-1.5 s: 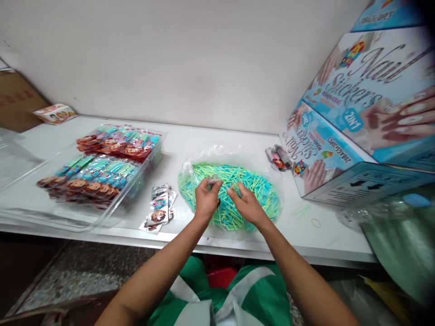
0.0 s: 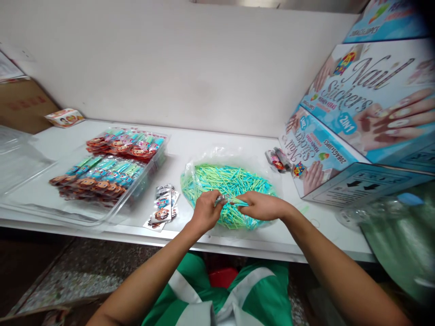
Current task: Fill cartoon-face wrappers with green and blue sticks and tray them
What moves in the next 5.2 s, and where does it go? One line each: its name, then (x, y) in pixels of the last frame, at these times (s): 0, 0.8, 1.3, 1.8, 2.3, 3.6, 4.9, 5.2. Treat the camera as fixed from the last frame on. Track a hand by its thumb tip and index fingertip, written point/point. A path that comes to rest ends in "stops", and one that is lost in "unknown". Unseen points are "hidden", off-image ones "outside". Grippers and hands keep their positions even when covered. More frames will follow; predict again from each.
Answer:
cartoon-face wrapper: (220, 202) (231, 209) (218, 230) (222, 239) stops
bunch of green and blue sticks: (237, 203) (234, 205) (228, 203) (225, 203) (226, 203) (226, 204) (228, 207) (229, 211)
left hand: (225, 201)/(222, 203) (230, 211)/(229, 212) (238, 209)/(233, 213) (231, 209)/(231, 211) (232, 211)/(230, 214) (230, 211)/(230, 216) stops
right hand: (242, 210)/(246, 213) (241, 210)/(224, 190) (224, 186)/(226, 191) (232, 199)/(232, 200) (235, 194)/(233, 192) (237, 196)/(237, 200) (234, 199)/(233, 203) (238, 204)/(236, 206)

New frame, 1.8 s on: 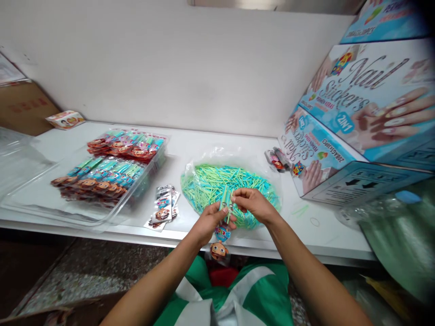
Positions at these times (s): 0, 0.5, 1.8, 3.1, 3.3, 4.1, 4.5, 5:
bunch of green and blue sticks: (225, 202) (226, 202) (226, 203) (228, 206) (229, 210) (228, 208) (228, 208) (228, 213)
left hand: (231, 208)/(231, 210) (231, 210)/(230, 213) stops
right hand: (232, 198)/(232, 199) (235, 193)/(233, 191) (236, 195)/(236, 199) (233, 198)/(233, 202) (238, 203)/(236, 205) (231, 201)/(231, 202) (232, 201)/(234, 205) (233, 204)/(235, 208)

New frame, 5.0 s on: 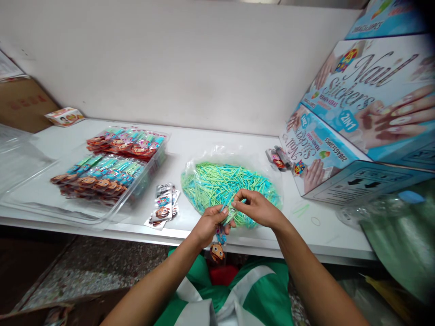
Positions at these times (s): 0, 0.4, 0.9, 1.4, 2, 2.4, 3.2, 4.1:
cartoon-face wrapper: (220, 236) (219, 237) (215, 218) (212, 204) (200, 194) hidden hidden hidden
bunch of green and blue sticks: (228, 212) (228, 213) (217, 205) (213, 193) (203, 184) hidden hidden hidden
bunch of green and blue sticks: hidden hidden (254, 175) (235, 192) (243, 181) (253, 187) (241, 191) (221, 209)
left hand: (230, 209)/(233, 215) (230, 210)/(232, 219) (220, 199)/(219, 203) (217, 199)/(218, 189) (199, 196)/(199, 190) unknown
right hand: (234, 204)/(235, 207) (234, 196)/(230, 195) (258, 168)/(253, 170) (225, 192)/(223, 195) (230, 183)/(228, 184) (241, 188)/(241, 189) (235, 191)/(233, 194) (218, 209)/(216, 221)

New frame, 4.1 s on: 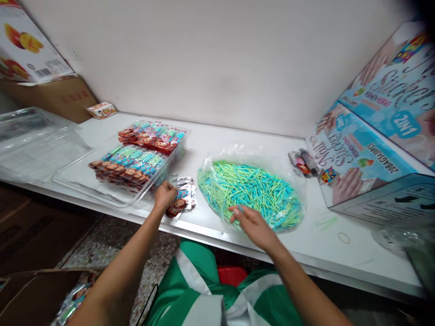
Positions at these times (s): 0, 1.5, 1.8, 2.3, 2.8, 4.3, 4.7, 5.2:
cartoon-face wrapper: (180, 197) (228, 220) (227, 225) (243, 248) (233, 238) (239, 217) (253, 212) (248, 217)
bunch of green and blue sticks: (238, 209) (239, 215) (268, 209) (283, 214) (269, 208) (274, 180) (264, 189) (275, 179)
left hand: (175, 188)/(173, 190) (234, 199)/(234, 201) (241, 216)/(239, 218) (244, 245)/(242, 246) (245, 244)/(244, 245) (253, 208)/(257, 212) (264, 204)/(266, 207) (261, 208)/(263, 211)
right hand: (235, 209)/(231, 220) (229, 218)/(231, 224) (260, 212)/(260, 215) (281, 221)/(282, 222) (272, 214)/(274, 217) (271, 168)/(269, 177) (266, 180)/(260, 186) (272, 174)/(268, 179)

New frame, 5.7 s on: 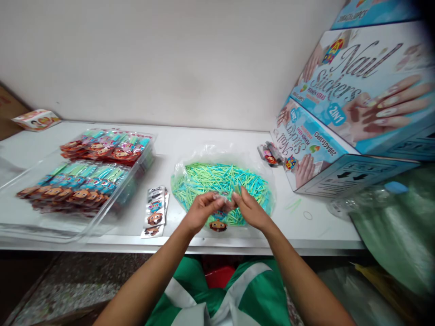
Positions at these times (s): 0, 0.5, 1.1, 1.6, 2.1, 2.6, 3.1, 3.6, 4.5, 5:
cartoon-face wrapper: (219, 214) (208, 210) (209, 211) (213, 215) (205, 244) (206, 244) (211, 249) (205, 248) stops
bunch of green and blue sticks: (237, 192) (235, 194) (225, 205) (220, 210) (219, 215) (212, 210) (215, 208) (213, 211) stops
left hand: (224, 200)/(229, 202) (219, 199)/(217, 201) (217, 210)/(210, 212) (217, 217)/(218, 216) (222, 221)/(222, 227) (216, 213)/(218, 219) (220, 216)/(222, 220) (217, 215)/(220, 221) (219, 216)/(222, 224) (219, 217)/(222, 225)
right hand: (233, 195)/(233, 201) (234, 201)/(235, 203) (229, 212)/(234, 212) (234, 219)/(222, 209) (215, 204)/(216, 209) (220, 205)/(220, 208) (222, 203)/(224, 199) (225, 205)/(225, 207) (223, 209)/(220, 208) (223, 208)/(222, 210)

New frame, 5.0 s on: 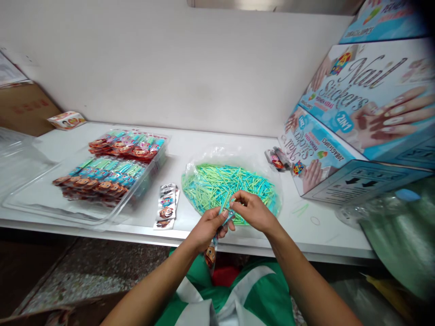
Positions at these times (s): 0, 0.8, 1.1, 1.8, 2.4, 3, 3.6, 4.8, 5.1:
cartoon-face wrapper: (215, 238) (215, 238) (210, 238) (203, 236) (209, 236) (211, 231) (211, 216) (115, 181) (114, 181)
bunch of green and blue sticks: (226, 207) (226, 212) (224, 213) (209, 213) (214, 212) (214, 207) (210, 207) (127, 174) (129, 174)
left hand: (229, 211)/(231, 219) (229, 211)/(231, 221) (225, 211)/(226, 223) (213, 207)/(214, 214) (221, 209)/(220, 213) (221, 208)/(219, 211) (220, 214)/(218, 197) (135, 180)/(135, 175) (134, 180)/(130, 174)
right hand: (232, 203)/(231, 205) (234, 203)/(232, 206) (233, 201)/(230, 205) (221, 178)/(217, 175) (227, 187)/(226, 185) (222, 202)/(219, 194) (226, 206)/(227, 185) (238, 197)/(235, 192) (234, 200)/(231, 197)

